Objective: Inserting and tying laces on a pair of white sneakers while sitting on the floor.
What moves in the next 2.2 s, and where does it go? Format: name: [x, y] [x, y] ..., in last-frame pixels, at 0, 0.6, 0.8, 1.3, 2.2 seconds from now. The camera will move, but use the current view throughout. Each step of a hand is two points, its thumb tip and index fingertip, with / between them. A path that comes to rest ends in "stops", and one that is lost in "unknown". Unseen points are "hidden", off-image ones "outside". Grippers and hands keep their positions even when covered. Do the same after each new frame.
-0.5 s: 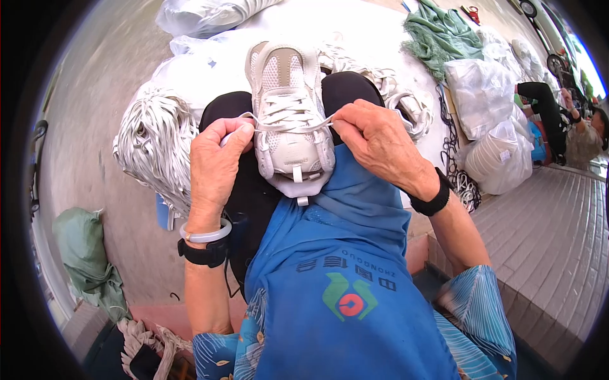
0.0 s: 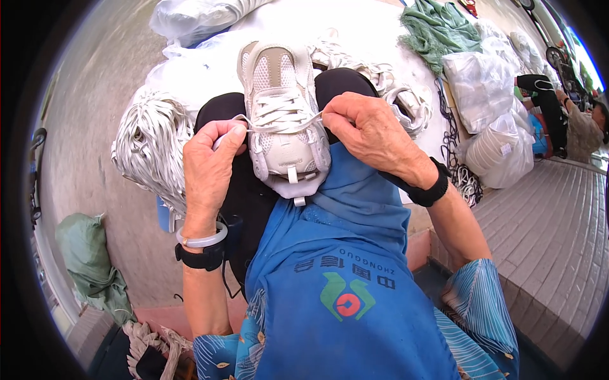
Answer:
left hand: [241, 127]/[243, 129] [248, 130]/[249, 133] [251, 128]/[248, 130] [259, 150]/[246, 130] [257, 131]/[261, 125]
right hand: [332, 117]/[331, 120] [331, 117]/[340, 125] [324, 115]/[334, 125] [314, 148]/[327, 128] [308, 140]/[312, 133]

